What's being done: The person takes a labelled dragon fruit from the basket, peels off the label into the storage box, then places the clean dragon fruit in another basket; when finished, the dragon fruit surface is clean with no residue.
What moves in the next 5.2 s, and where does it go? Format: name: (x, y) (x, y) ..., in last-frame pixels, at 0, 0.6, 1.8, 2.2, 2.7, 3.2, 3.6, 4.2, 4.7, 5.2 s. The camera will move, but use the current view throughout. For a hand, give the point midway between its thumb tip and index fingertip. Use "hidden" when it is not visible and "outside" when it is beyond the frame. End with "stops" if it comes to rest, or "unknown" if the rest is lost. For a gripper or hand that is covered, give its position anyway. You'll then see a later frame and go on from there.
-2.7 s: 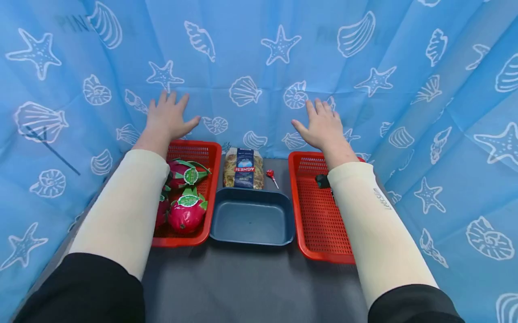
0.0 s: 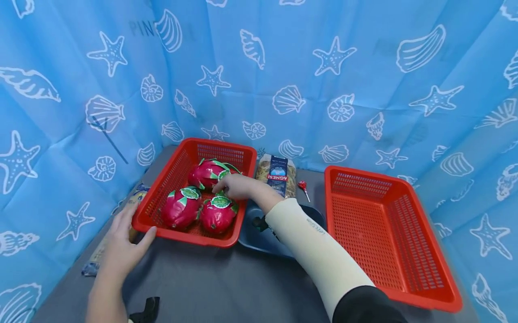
pink dragon fruit: (218, 215) (218, 215) (215, 199) (226, 196) (261, 207) (285, 243) (280, 277) (273, 289) (272, 283) (269, 283)
round green and white label: (220, 202) (221, 202) (221, 186) (236, 184) (274, 196) (302, 237) (296, 273) (283, 286) (279, 278) (276, 278)
left hand: (152, 216) (154, 216) (155, 216) (154, 218) (152, 218) (152, 218) (152, 218) (151, 218) (149, 219) (166, 223)
right hand: (225, 193) (226, 195) (230, 182) (248, 178) (284, 192) (313, 234) (310, 270) (303, 287) (299, 284) (295, 283)

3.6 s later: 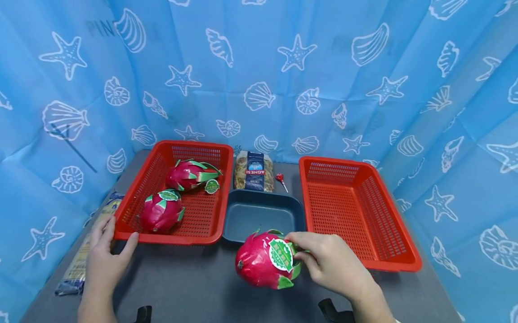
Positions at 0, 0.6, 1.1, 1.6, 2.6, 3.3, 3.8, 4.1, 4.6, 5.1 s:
pink dragon fruit: (265, 261) (260, 276) (258, 271) (256, 271) (252, 273) stops
round green and white label: (280, 255) (269, 271) (265, 265) (262, 265) (256, 267) (254, 270) (255, 273) (255, 273) (251, 255) (240, 210)
left hand: (130, 224) (129, 225) (128, 225) (147, 226) (247, 272) (250, 276) stops
right hand: (292, 251) (288, 270) (284, 268) (281, 267) (275, 266) (266, 265) (259, 263) (259, 264) (256, 248) (252, 207)

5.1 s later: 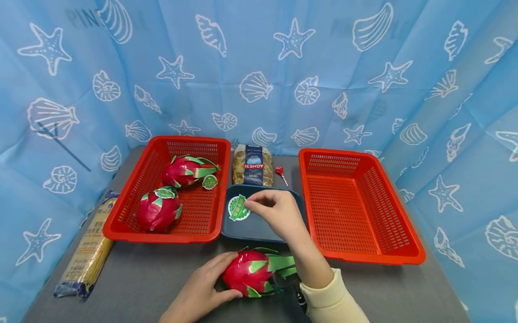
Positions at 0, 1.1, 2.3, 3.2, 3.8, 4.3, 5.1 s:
pink dragon fruit: (251, 274) (252, 276) (252, 274) (252, 274) (252, 274) (252, 274) (259, 252)
round green and white label: (238, 208) (230, 219) (232, 223) stops
left hand: (248, 274) (248, 276) (248, 276) (247, 279) (247, 277) (249, 273) (250, 249)
right hand: (250, 204) (241, 215) (255, 199) (330, 192) (403, 198) (422, 221) (416, 231)

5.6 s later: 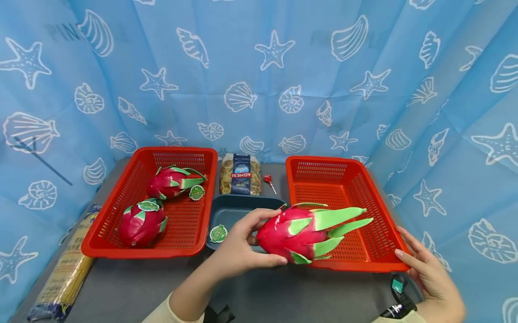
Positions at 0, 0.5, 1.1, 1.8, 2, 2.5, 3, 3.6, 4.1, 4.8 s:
pink dragon fruit: (296, 235) (331, 221) (341, 238) (338, 243) (337, 242) (335, 241) (329, 239) stops
left hand: (289, 232) (331, 221) (343, 239) (335, 244) (335, 242) (332, 236) (312, 223) (228, 213) (127, 222) (96, 235)
right hand: (402, 235) (402, 236) (402, 237) (400, 233) (402, 229) (406, 226) (398, 213) (368, 203) (355, 202) (312, 207)

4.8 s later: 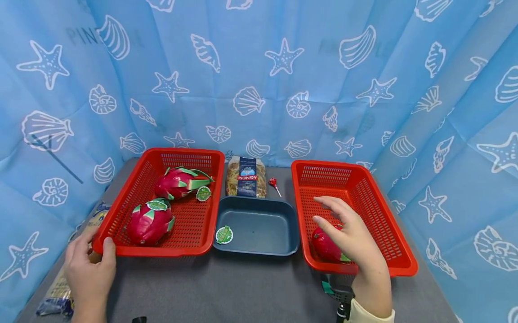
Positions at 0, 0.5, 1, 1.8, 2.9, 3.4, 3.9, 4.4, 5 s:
round green and white label: (203, 194) (203, 194) (203, 194) (203, 194) hidden hidden hidden hidden (188, 181)
right hand: (318, 210) (273, 220) (231, 205) (210, 190) (202, 192) (198, 191) (203, 194) (201, 198) (199, 181)

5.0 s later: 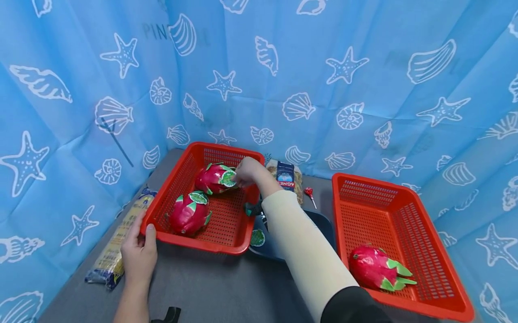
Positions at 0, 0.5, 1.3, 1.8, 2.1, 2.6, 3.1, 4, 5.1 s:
pink dragon fruit: (215, 179) (215, 179) (213, 181) (212, 181) (212, 181) (220, 177) (230, 168) (274, 242) (271, 287)
round green and white label: (229, 179) (227, 167) (223, 172) (223, 173) (221, 172) (226, 168) (243, 160) (303, 234) (294, 285)
right hand: (239, 180) (234, 169) (231, 175) (240, 177) (241, 176) (248, 168) (264, 164) (313, 230) (305, 290)

